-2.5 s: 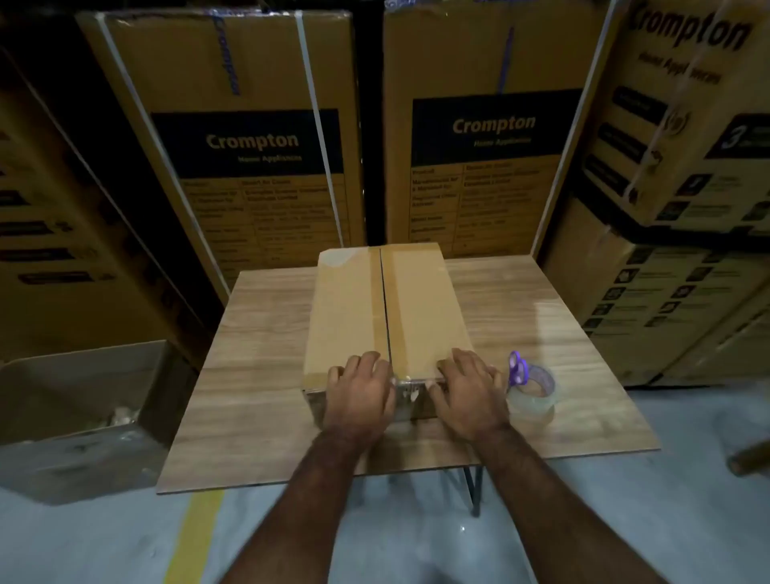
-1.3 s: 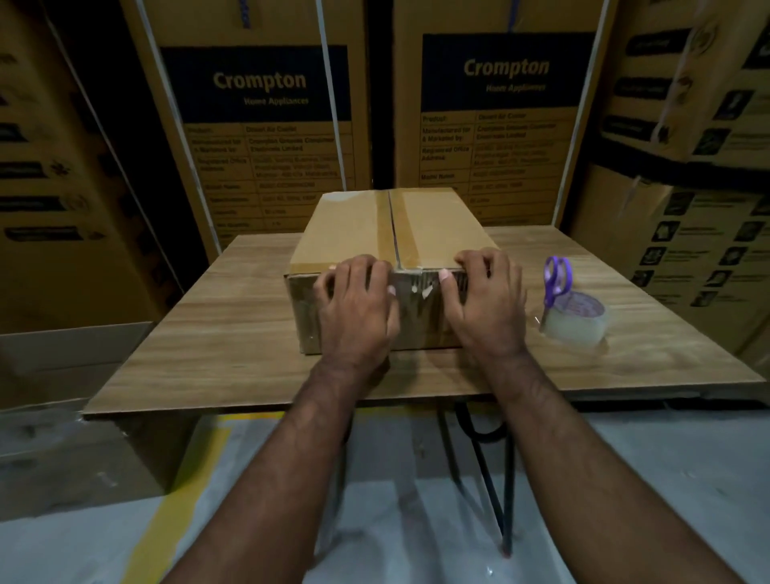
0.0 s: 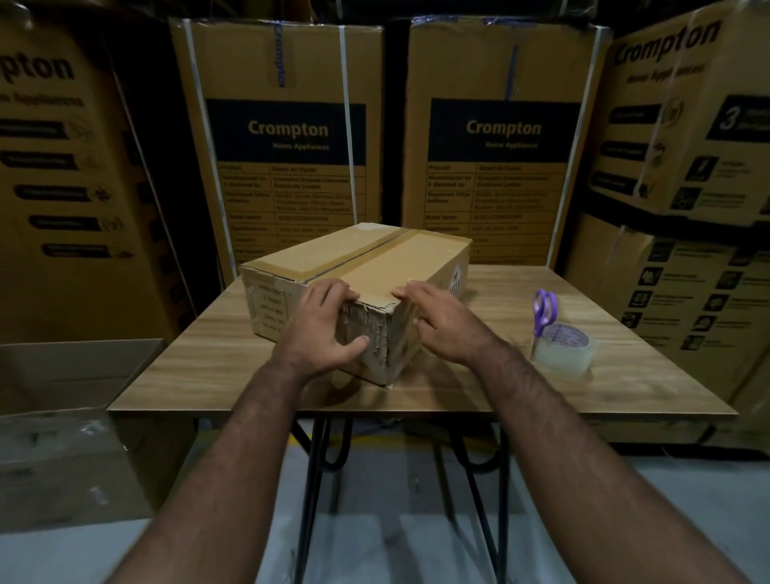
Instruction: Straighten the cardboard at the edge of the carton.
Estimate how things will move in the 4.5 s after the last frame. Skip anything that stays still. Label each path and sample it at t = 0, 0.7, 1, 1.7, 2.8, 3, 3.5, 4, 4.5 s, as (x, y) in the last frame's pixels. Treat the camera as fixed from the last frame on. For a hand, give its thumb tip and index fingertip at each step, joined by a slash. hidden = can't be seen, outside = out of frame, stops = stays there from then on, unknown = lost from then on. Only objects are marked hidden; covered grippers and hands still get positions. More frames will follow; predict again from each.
small brown cardboard carton: (359, 289) (366, 291) (368, 293) (370, 296) (389, 295) stops
left hand: (368, 337)/(353, 296) (384, 338)/(357, 302) (372, 347)/(356, 299) (375, 350)/(354, 301) (297, 313)/(309, 299) (304, 314)/(311, 297) (332, 345)/(316, 295) (331, 346)/(319, 296) (339, 359)/(330, 294)
right hand: (418, 318)/(396, 288) (404, 337)/(400, 288) (396, 335)/(398, 292) (396, 337)/(398, 295) (339, 338)/(358, 302) (340, 337)/(358, 301) (352, 340)/(358, 302) (333, 341)/(358, 305) (376, 332)/(375, 303)

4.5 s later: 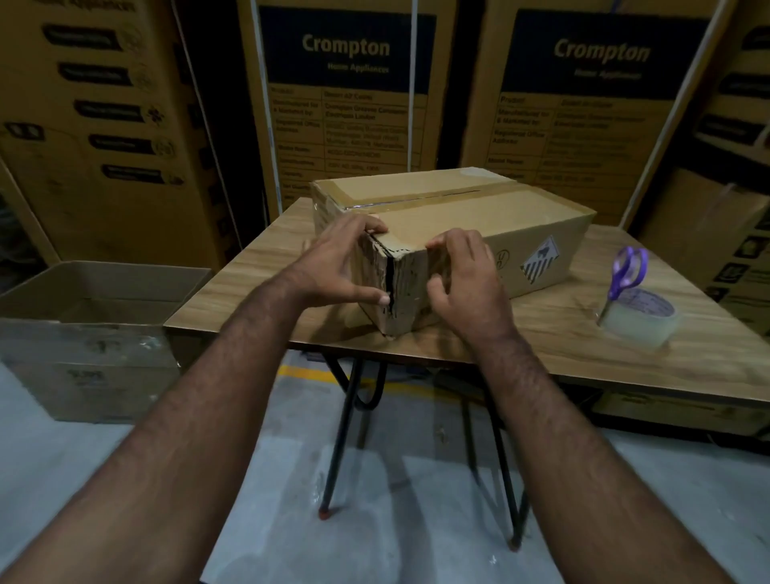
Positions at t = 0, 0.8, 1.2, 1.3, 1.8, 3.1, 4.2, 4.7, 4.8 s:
left hand: (391, 299)/(384, 230) (464, 293)/(457, 233) (460, 292)/(456, 231) (461, 291)/(455, 231) (465, 290)/(454, 231) (480, 273)/(454, 235) (472, 312)/(452, 235) (468, 322)/(450, 232) (470, 321)/(452, 235)
right hand: (432, 274)/(435, 243) (479, 292)/(506, 241) (477, 286)/(498, 241) (477, 284)/(497, 243) (487, 279)/(498, 243) (474, 262)/(496, 246) (476, 311)/(497, 242) stops

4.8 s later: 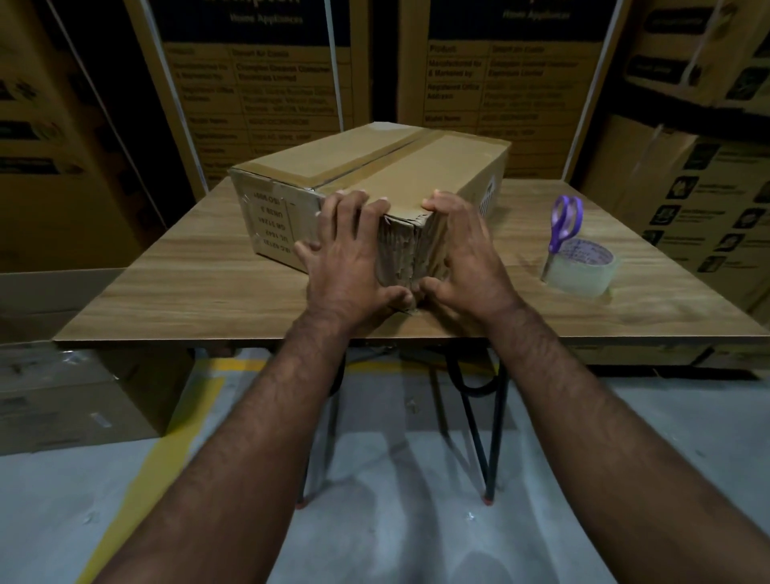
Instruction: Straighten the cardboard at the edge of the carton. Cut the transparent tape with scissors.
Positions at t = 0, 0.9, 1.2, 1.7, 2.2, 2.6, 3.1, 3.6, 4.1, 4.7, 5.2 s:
purple-handled scissors: (562, 229) (562, 229) (562, 229) (562, 229) (562, 229) (562, 229) (562, 229) (562, 229) (543, 215) (535, 258) (540, 263)
roll of transparent tape: (581, 267) (581, 267) (581, 267) (581, 267) (581, 267) (581, 267) (581, 267) (583, 254) (515, 266) (486, 282) (487, 285)
left hand: (409, 294)/(379, 202) (413, 270)/(380, 201) (417, 270)/(379, 201) (417, 265)/(380, 200) (418, 262)/(380, 202) (420, 293)/(377, 204) (415, 232)/(391, 190) (568, 257)/(556, 266) (514, 241)/(490, 217) (509, 251)/(500, 239) (509, 239)/(501, 242)
right hand: (415, 286)/(427, 203) (410, 253)/(424, 203) (408, 248)/(426, 204) (407, 228)/(428, 205) (408, 224)/(428, 204) (407, 224)/(428, 205) (426, 203)/(438, 176) (579, 276)/(572, 273) (531, 260)/(535, 253) (524, 269)/(540, 260) (525, 269)/(533, 253)

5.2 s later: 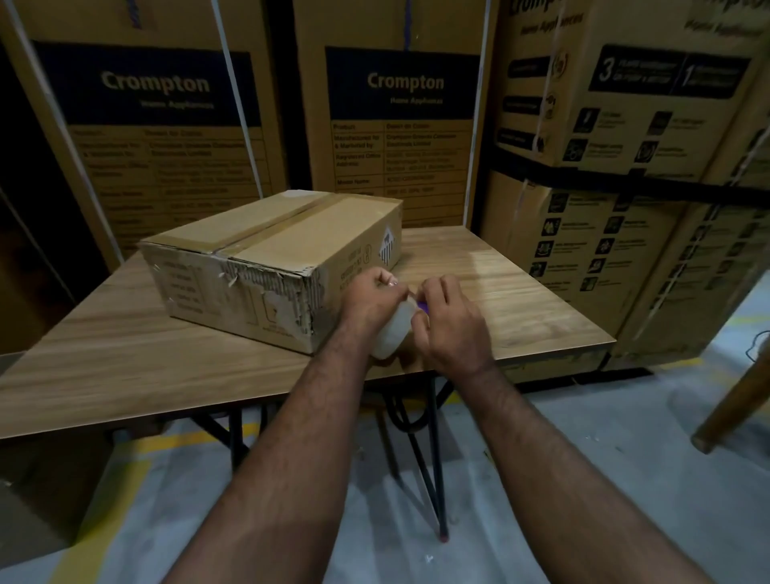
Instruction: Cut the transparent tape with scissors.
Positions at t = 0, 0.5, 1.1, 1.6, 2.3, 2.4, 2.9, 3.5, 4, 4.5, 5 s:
purple-handled scissors: (421, 307) (461, 317) (472, 326) (489, 341) (489, 341) (486, 342) (473, 349) (477, 365) (472, 372) (497, 462) (465, 448)
roll of transparent tape: (392, 328) (399, 331) (392, 338) (412, 436) (417, 439) (416, 440) (417, 440) (417, 439) (417, 438) (416, 452) (416, 459)
left hand: (404, 287)/(399, 289) (418, 293)/(411, 295) (433, 334)/(412, 293) (445, 391)/(426, 395) (442, 390)/(434, 401) (442, 390)/(433, 401) (440, 391)/(429, 400) (439, 389)/(428, 398) (437, 388)/(427, 399) (435, 395)/(434, 413) (430, 403)/(428, 417)
right hand: (418, 311)/(422, 297) (463, 320)/(465, 312) (407, 296)/(415, 297) (426, 307)/(438, 299) (419, 324)/(438, 297) (425, 321)/(448, 297) (473, 346)/(476, 340) (471, 354)/(476, 341) (474, 356)/(471, 354) (476, 427)/(477, 410) (457, 422)/(459, 411)

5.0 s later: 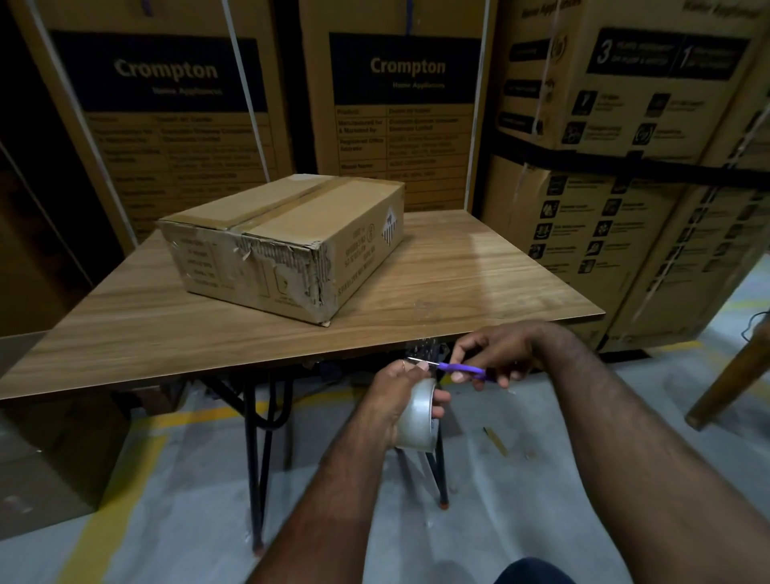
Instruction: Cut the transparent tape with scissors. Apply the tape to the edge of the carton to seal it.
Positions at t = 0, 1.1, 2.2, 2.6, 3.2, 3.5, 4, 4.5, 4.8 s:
purple-handled scissors: (452, 367) (431, 374) (424, 356) (403, 278) (396, 222) (446, 221) (440, 239) stops
roll of transparent tape: (416, 414) (396, 410) (393, 355) (372, 316) (392, 275) (455, 258) (460, 268) stops
strip of transparent tape: hidden hidden hidden hidden hidden hidden (406, 300) (406, 326) (409, 319)
left hand: (429, 365)/(427, 377) (400, 361)/(410, 371) (388, 316)/(402, 294) (362, 277)/(352, 249) (354, 270)/(368, 274) (370, 280)/(374, 288) (383, 288)/(386, 293) (389, 297)/(389, 305) (396, 301)/(398, 317)
right hand: (453, 381)/(456, 374) (436, 385)/(434, 376) (447, 373)/(420, 346) (422, 284)/(433, 276) (406, 282)/(422, 267) (459, 263)/(466, 250) (439, 284)/(445, 283) (426, 338)/(421, 354) (426, 317)/(422, 331)

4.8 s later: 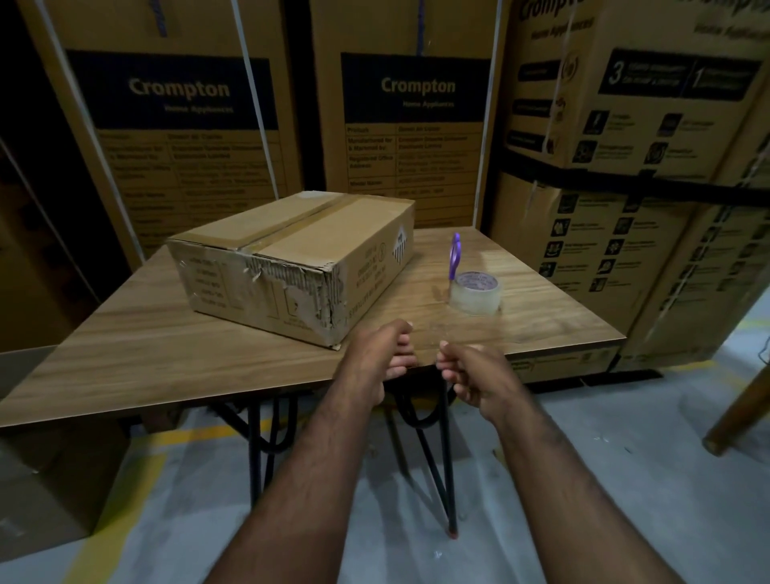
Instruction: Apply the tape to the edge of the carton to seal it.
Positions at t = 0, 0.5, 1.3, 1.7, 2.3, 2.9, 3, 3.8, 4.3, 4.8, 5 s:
strip of transparent tape: (423, 344) (428, 317) (337, 299) (335, 300) (332, 301) (321, 292) stops
left hand: (410, 325)/(412, 342) (403, 294)/(444, 332) (339, 242)/(339, 235) (336, 246)/(337, 241) (329, 245)/(331, 242) (315, 250)/(313, 248) (309, 243)/(308, 244) (319, 247)/(315, 253) (326, 253)/(319, 258) (307, 261)/(312, 251) (303, 278)/(315, 260)
right hand: (441, 343)/(438, 357) (435, 282)/(429, 297) (347, 333)/(353, 348) (338, 337)/(348, 348) (333, 354)/(335, 367) (331, 286)/(322, 309) (334, 280)/(324, 303) (327, 278)/(319, 300) stops

